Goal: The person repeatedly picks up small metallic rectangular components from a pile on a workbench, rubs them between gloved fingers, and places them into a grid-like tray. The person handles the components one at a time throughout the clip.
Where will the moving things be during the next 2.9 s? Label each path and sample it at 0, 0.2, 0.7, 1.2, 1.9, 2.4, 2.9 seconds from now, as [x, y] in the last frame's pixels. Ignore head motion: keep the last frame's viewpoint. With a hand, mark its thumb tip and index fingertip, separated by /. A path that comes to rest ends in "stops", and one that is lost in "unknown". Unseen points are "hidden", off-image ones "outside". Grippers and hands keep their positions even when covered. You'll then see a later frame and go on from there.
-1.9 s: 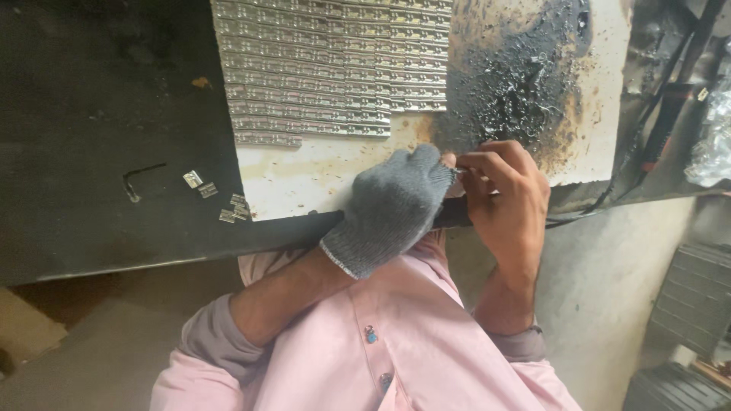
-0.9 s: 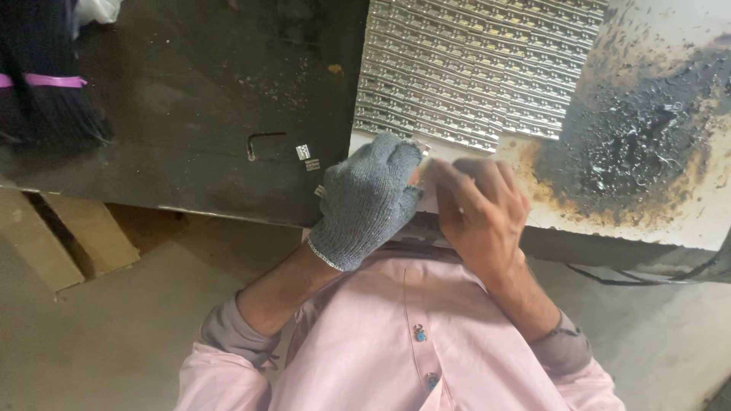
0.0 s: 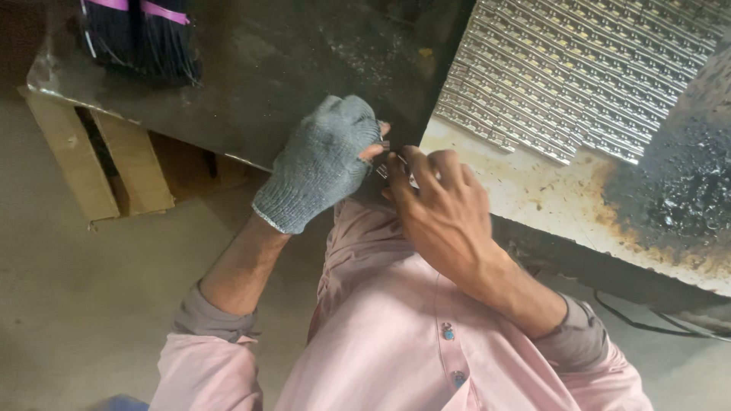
small metal rectangular component: hidden hidden [373, 176] [432, 183] [508, 193] [508, 203] hidden
small metal rectangular component: [384, 145] [390, 149] [411, 161] [508, 194] hidden hidden hidden
small metal rectangular component: hidden hidden [484, 177] [533, 197] [524, 163] hidden hidden
left hand: [383, 152]/[384, 129] [375, 160]/[372, 145] [405, 164]/[408, 153] [498, 202]/[497, 189] [504, 183]/[509, 167] [486, 209]/[494, 196] [524, 200]/[537, 182]
right hand: [412, 195]/[401, 168] [407, 194]/[395, 168] [488, 189]/[485, 177] [540, 203]/[543, 188] [535, 187]/[540, 166] [538, 202]/[538, 188] [557, 204]/[564, 181]

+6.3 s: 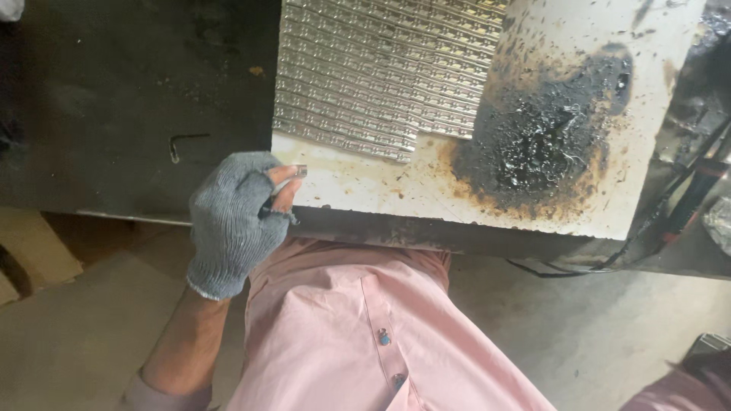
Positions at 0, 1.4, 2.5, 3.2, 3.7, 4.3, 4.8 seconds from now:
small metal rectangular component: hidden [367, 194] [284, 171] [278, 137] stops
left hand: [298, 178]/[293, 167] [365, 201]/[361, 186] [280, 175]/[283, 163] [283, 143]/[267, 120] [282, 147]/[268, 133] [448, 202]/[452, 193] [414, 213]/[415, 193]
right hand: [696, 192]/[714, 159] [454, 214]/[438, 199] [339, 181]/[325, 170] [327, 157]/[318, 135] [366, 188]/[370, 175] [459, 225]/[465, 208] [434, 209]/[441, 183]

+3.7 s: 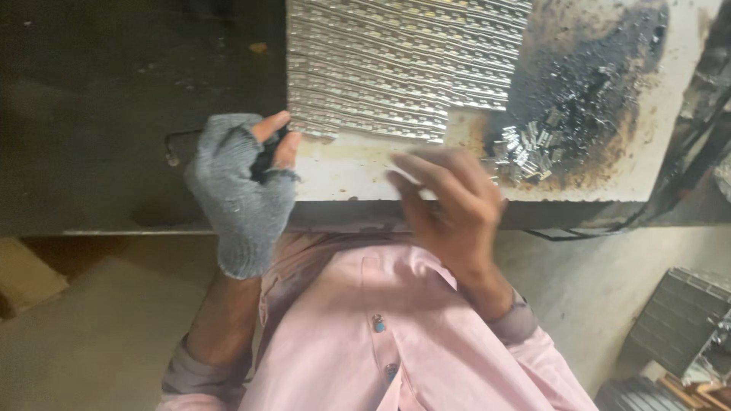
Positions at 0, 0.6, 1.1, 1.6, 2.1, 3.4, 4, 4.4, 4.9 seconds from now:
small metal rectangular component: hidden hidden [459, 173] [436, 209] [351, 161] hidden hidden hidden hidden
small metal rectangular component: hidden hidden hidden hidden hidden hidden [433, 180] [385, 170] [374, 143]
small metal rectangular component: hidden hidden hidden hidden hidden hidden [461, 160] [406, 168] [383, 143]
left hand: [298, 135]/[281, 120] [480, 180]/[485, 170] [444, 194]/[445, 173] [429, 219]/[436, 200] [342, 182]/[349, 158] [372, 189]/[369, 167] [419, 201]/[425, 188] [375, 188]/[375, 172] [372, 177]/[366, 155]
right hand: [396, 173]/[403, 160] [490, 202]/[498, 184] [464, 188]/[474, 160] [449, 209]/[450, 201] [416, 175]/[419, 170] [471, 184]/[479, 171] [469, 199]/[479, 189] [418, 180]/[421, 161] [401, 167]/[392, 144]

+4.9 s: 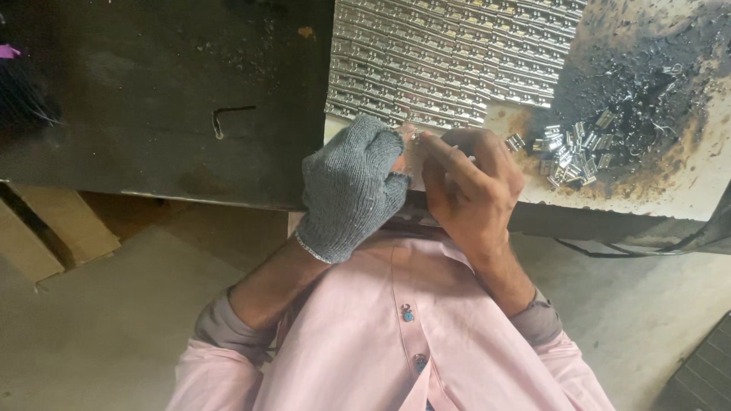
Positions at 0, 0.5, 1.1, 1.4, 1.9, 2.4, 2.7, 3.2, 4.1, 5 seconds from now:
small metal rectangular component: [515, 143] [512, 145] [466, 159] [462, 163] [452, 141] hidden hidden hidden hidden hidden
small metal rectangular component: hidden hidden [436, 174] [436, 173] [438, 139] hidden hidden hidden hidden hidden
small metal rectangular component: hidden hidden hidden hidden hidden hidden hidden hidden [459, 172] [352, 148]
left hand: [405, 166]/[401, 144] [429, 184]/[437, 174] [424, 197]/[430, 178] [426, 191]/[436, 169] [423, 172]/[439, 135] [490, 187]/[490, 177] [537, 158]/[541, 147] [513, 185]/[519, 163] [440, 192]/[451, 175] [347, 154]/[345, 141]
right hand: [436, 160]/[429, 134] [520, 158]/[522, 134] [476, 172]/[474, 148] [477, 181]/[484, 160] [458, 154]/[466, 137] [537, 170]/[536, 155] [533, 188]/[544, 172] [521, 180]/[536, 159] [478, 174]/[477, 163] [408, 192]/[383, 170]

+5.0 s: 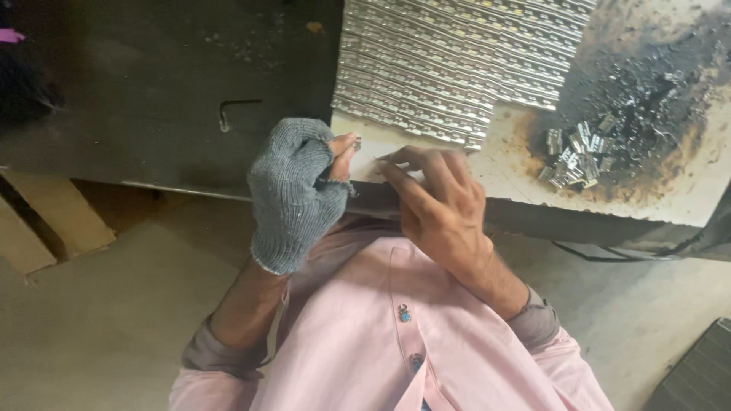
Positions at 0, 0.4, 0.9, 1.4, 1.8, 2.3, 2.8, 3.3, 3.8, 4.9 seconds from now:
small metal rectangular component: [356, 144] [343, 128] [343, 117] [342, 125] [342, 125] hidden hidden hidden hidden hidden
small metal rectangular component: [382, 161] [370, 157] [358, 124] [358, 128] [358, 128] hidden hidden hidden hidden hidden
small metal rectangular component: hidden hidden hidden hidden [549, 169] [485, 191] [376, 129] hidden hidden hidden
small metal rectangular component: hidden hidden hidden hidden hidden hidden hidden hidden [562, 170] [404, 138]
left hand: [351, 149]/[350, 136] [341, 134]/[336, 119] [341, 126]/[327, 100] [345, 137]/[322, 123] [537, 166]/[528, 154] [461, 197]/[466, 186] [368, 161]/[372, 130] [367, 142]/[368, 126] [542, 181]/[541, 169] [391, 166]/[403, 129]
right hand: [411, 190]/[386, 166] [389, 167]/[389, 153] [371, 140]/[368, 126] [537, 142]/[554, 129] [575, 167]/[579, 157] [509, 189]/[508, 176] [404, 155]/[396, 129] [459, 179]/[460, 169] [565, 178]/[580, 174] [424, 157]/[421, 140]

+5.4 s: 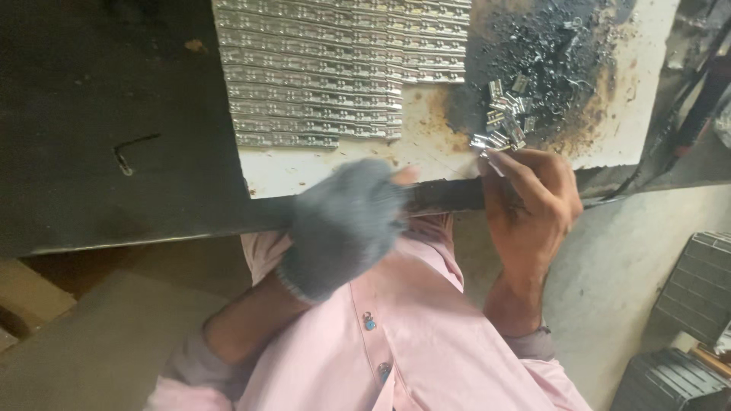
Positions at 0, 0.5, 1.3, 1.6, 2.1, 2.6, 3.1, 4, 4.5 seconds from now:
small metal rectangular component: [487, 153] [454, 184] [363, 141] hidden hidden hidden hidden hidden hidden
small metal rectangular component: hidden hidden hidden hidden [518, 136] [498, 143] [458, 144] [386, 146] [391, 146]
left hand: [408, 190]/[396, 195] [431, 175]/[426, 175] [352, 176]/[348, 137] [354, 179]/[357, 151] [491, 137]/[492, 127] [486, 169]/[494, 125] [414, 207]/[430, 175] [370, 176]/[377, 136] [423, 188]/[433, 165]
right hand: [487, 165]/[492, 153] [469, 187]/[466, 178] [377, 155]/[372, 144] [432, 154]/[438, 142] [523, 139]/[533, 134] [498, 149]/[511, 125] [527, 147]/[535, 121] [408, 162]/[400, 132] [508, 152]/[519, 138]

